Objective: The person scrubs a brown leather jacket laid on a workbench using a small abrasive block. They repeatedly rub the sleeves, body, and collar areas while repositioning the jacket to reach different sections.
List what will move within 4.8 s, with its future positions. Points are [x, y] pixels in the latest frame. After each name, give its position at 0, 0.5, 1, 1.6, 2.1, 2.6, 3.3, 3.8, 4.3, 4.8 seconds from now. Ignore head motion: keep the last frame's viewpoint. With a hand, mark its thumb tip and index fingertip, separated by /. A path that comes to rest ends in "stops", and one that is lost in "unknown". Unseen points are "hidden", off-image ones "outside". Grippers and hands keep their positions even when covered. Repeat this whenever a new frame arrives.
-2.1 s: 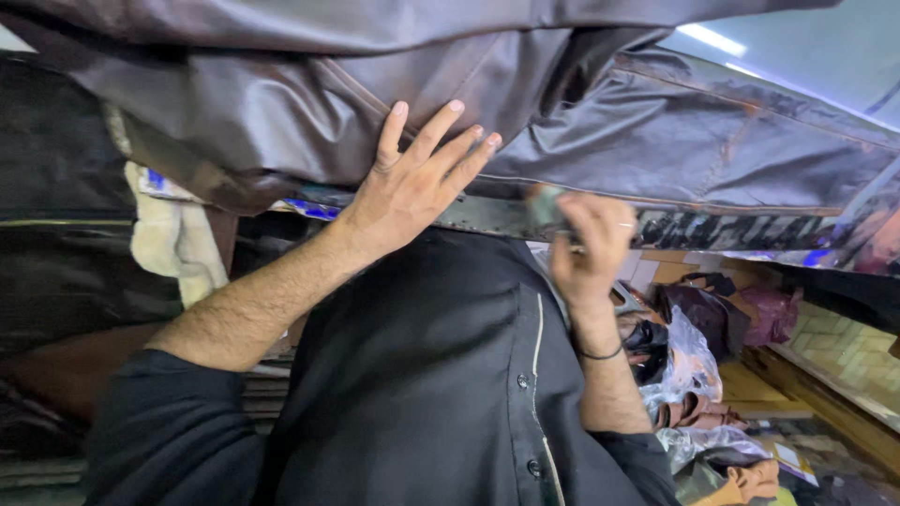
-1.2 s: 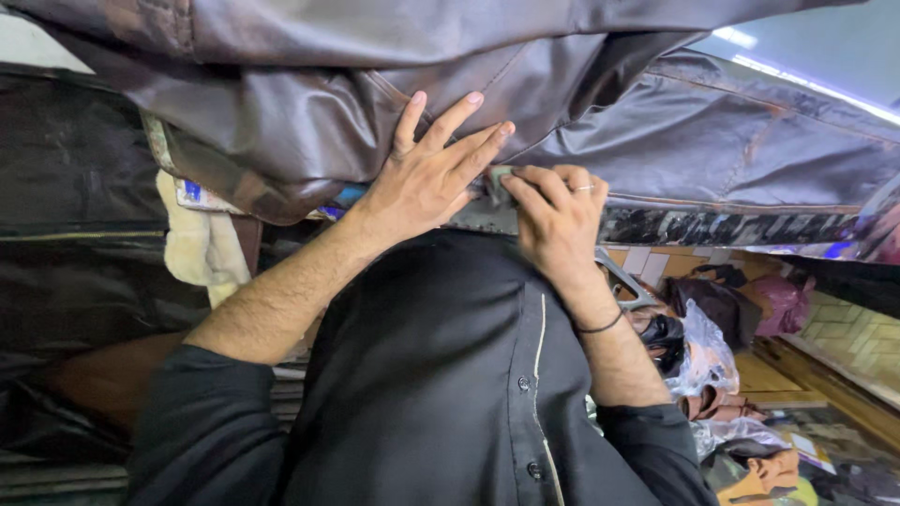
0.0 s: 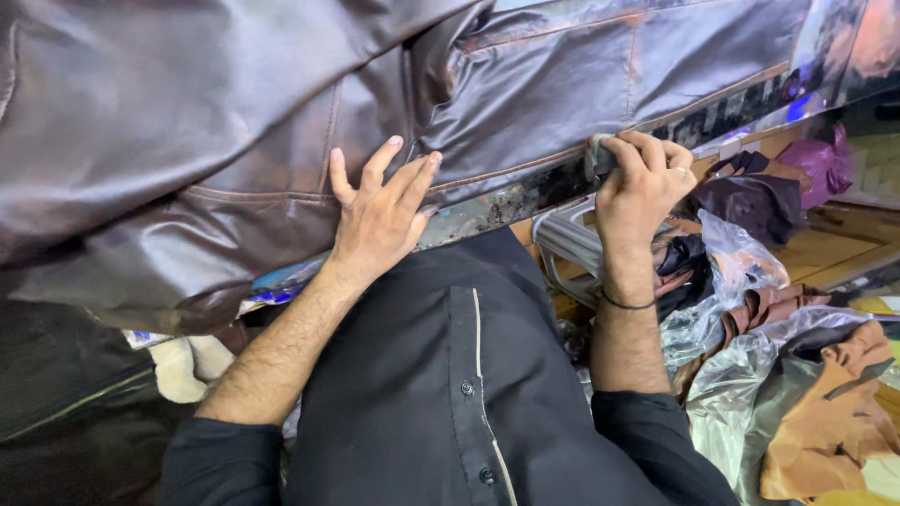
orange and green abrasive sponge block: [599, 157] [632, 142] [753, 122] [444, 200] [353, 201] [285, 219] [615, 139] [899, 110] [825, 95] [830, 41]
left hand: [428, 216]/[434, 156] [432, 218]/[441, 161] [472, 206]/[477, 175] [298, 257]/[244, 219] [269, 263]/[217, 220] [264, 261]/[206, 215] [291, 250]/[233, 202] [376, 235]/[332, 208] [684, 161]/[720, 96] [678, 162]/[710, 77]
right hand: [611, 159]/[593, 139] [661, 149]/[642, 140] [775, 143]/[772, 114] [455, 207]/[451, 179] [368, 205]/[376, 191] [306, 226]/[308, 204] [620, 143]/[641, 149] [878, 107]/outside [822, 111]/[852, 86] [846, 55]/[839, 31]

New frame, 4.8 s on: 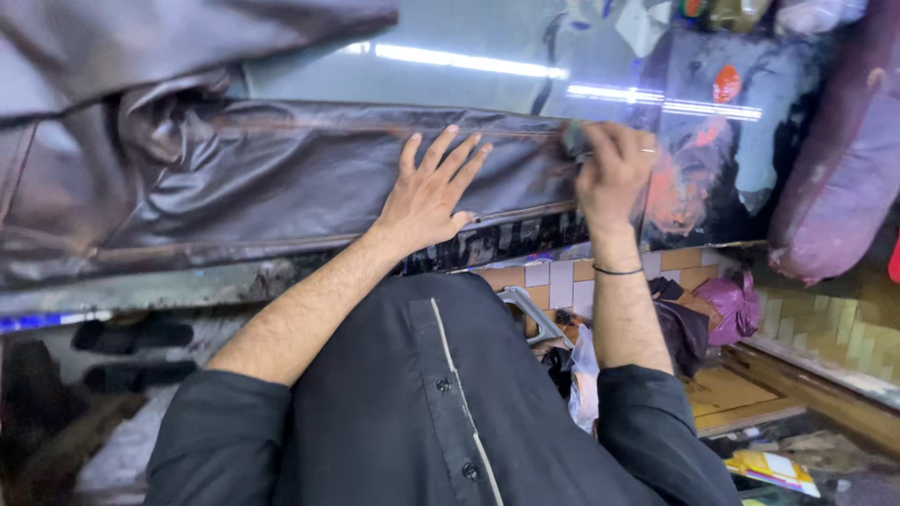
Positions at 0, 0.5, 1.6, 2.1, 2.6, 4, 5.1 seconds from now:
brown leather jacket: [155, 148] [155, 148] [155, 148] [155, 148] [140, 129] [45, 70] [22, 64]
orange and green abrasive sponge block: [575, 138] [452, 212] [498, 186] [464, 171] [332, 206] [345, 145] [251, 178]
left hand: [474, 221]/[487, 148] [371, 238]/[355, 161] [362, 246]/[339, 165] [331, 223]/[307, 160] [196, 142]/[201, 119] [193, 127]/[206, 95] [176, 112]/[201, 102]
right hand: [590, 152]/[577, 129] [483, 208]/[461, 197] [522, 196]/[497, 181] [499, 181]/[478, 159] [361, 212]/[339, 196] [360, 172]/[342, 139] [276, 183]/[258, 168]

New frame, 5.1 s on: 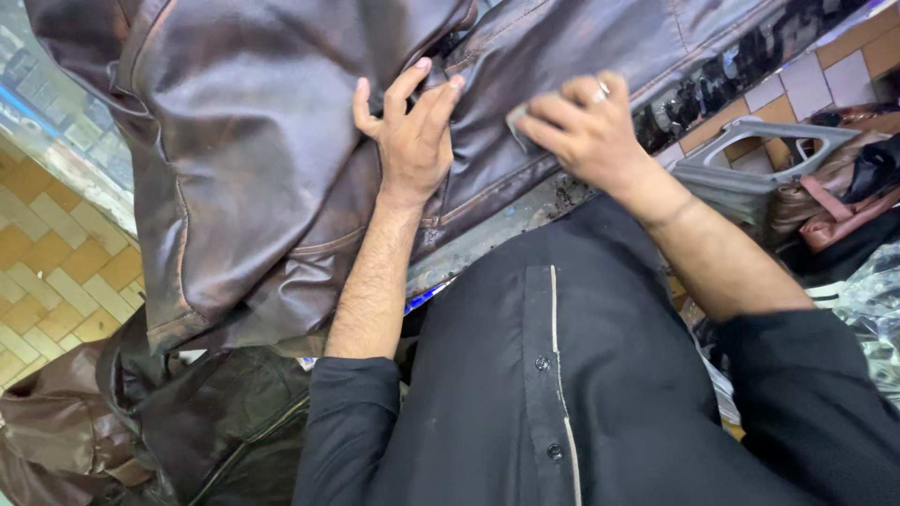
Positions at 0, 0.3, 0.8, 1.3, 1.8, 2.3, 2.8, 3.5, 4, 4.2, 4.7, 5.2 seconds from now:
brown leather jacket: [323, 141] [322, 137] [336, 156] [338, 158] [369, 139] [369, 139] [369, 139] [369, 139] [369, 139] [369, 139] [450, 127] [425, 106]
orange and green abrasive sponge block: [520, 124] [489, 116] [465, 136] [469, 167] [647, 105] [525, 120] [659, 44] [789, 37] outside outside outside outside
left hand: [439, 102]/[459, 76] [436, 115]/[464, 89] [435, 145]/[400, 72] [441, 144]/[407, 72] [488, 149]/[484, 95] [489, 143]/[461, 85] [502, 139]/[479, 84] [546, 179]/[522, 156] [522, 206]/[504, 184] [524, 213]/[518, 189] [526, 219]/[520, 188] [502, 215]/[501, 202]
right hand: [543, 115]/[523, 110] [526, 105]/[504, 108] [482, 139]/[463, 135] [489, 170]/[475, 171] [664, 100]/[639, 99] [558, 131]/[527, 122] [701, 28]/[668, 32] [826, 27]/[784, 21] outside outside outside outside

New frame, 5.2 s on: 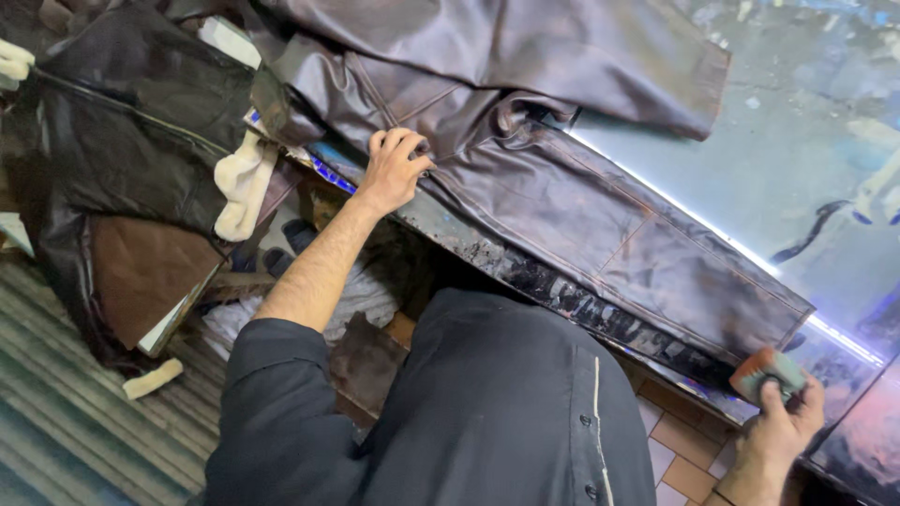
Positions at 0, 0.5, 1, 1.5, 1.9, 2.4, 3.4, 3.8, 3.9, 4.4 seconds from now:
brown leather jacket: [485, 105] [493, 76] [482, 72] [460, 77] [463, 74] [461, 49] [558, 45] [550, 74] [561, 61] [634, 134]
orange and green abrasive sponge block: [768, 377] [747, 367] [735, 363] [727, 366] [727, 368] [767, 391] [862, 444] [779, 449] [758, 414] [763, 440]
left hand: [422, 171]/[432, 163] [481, 47]/[485, 73] outside [390, 134]/[415, 113] [404, 132]/[421, 109] [350, 33]/[362, 16] outside [730, 87]/[787, 61] [715, 168]/[784, 132] [735, 335]/[805, 319]
right hand: [769, 383]/[789, 375] [744, 368]/[759, 357] [734, 369]/[751, 358] [736, 370]/[716, 361] [725, 367]/[709, 358] [722, 371]/[707, 360] [871, 458]/[869, 442] [790, 460]/[801, 440] [757, 424]/[772, 413] [764, 453]/[774, 436]

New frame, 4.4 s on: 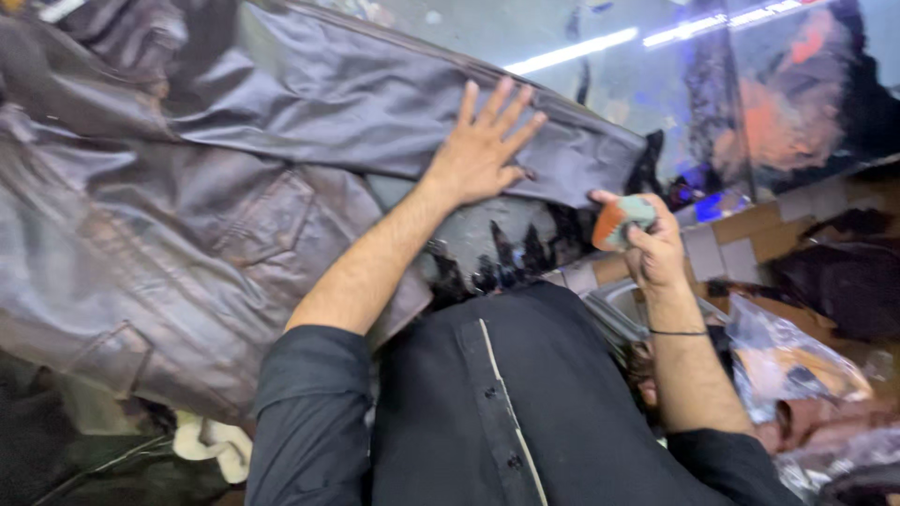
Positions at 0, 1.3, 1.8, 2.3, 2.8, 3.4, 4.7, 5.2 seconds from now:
brown leather jacket: [232, 190] [346, 227] [343, 302] stops
orange and green abrasive sponge block: [623, 222] [721, 227] [699, 190] [713, 144] [690, 203] [635, 272] [705, 130] [659, 236]
left hand: [524, 178]/[538, 115] [611, 227]/[638, 184] [604, 220]/[638, 172] [624, 223]/[653, 160] stops
right hand: [631, 231]/[629, 208] [737, 227]/[719, 200] [695, 199]/[708, 174] [707, 154]/[712, 138] [682, 223]/[678, 202] [666, 267]/[642, 254] [728, 139]/[702, 129] [664, 238]/[661, 217]

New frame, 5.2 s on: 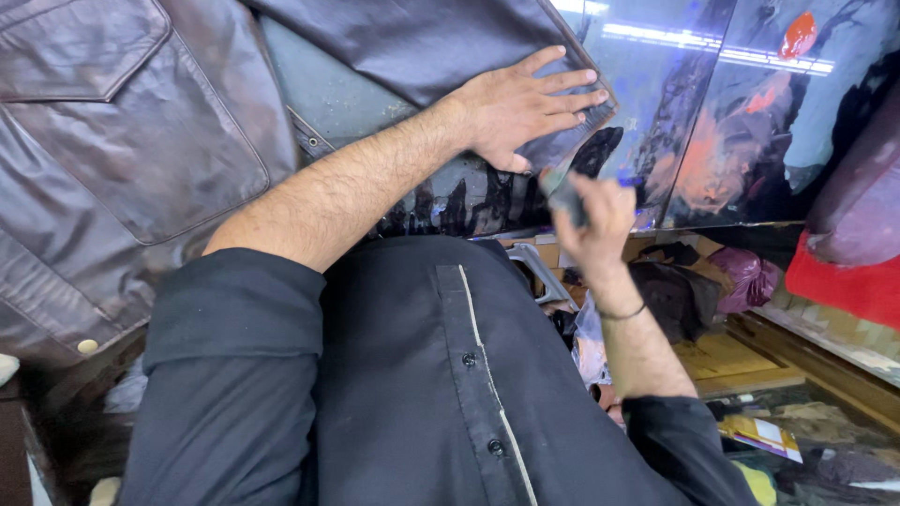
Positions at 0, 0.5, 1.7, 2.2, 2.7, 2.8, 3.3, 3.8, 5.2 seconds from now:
brown leather jacket: [127, 98] [127, 98] [127, 98] [127, 98] outside outside outside outside outside
orange and green abrasive sponge block: [562, 194] [675, 121] [795, 112] [738, 124] [603, 50] [589, 45] [556, 188] [640, 192] [723, 251]
left hand: [522, 170]/[576, 113] [528, 175]/[582, 118] [533, 170]/[589, 117] [537, 155]/[591, 103] outside outside outside outside [576, 168]/[635, 110]
right hand: [564, 198]/[575, 175] [669, 123]/[692, 108] [795, 117]/[804, 96] [735, 137]/[741, 125] [617, 61]/[633, 41] [607, 54]/[619, 36] [565, 190]/[582, 172] [643, 192]/[651, 180] [722, 250]/[735, 245]

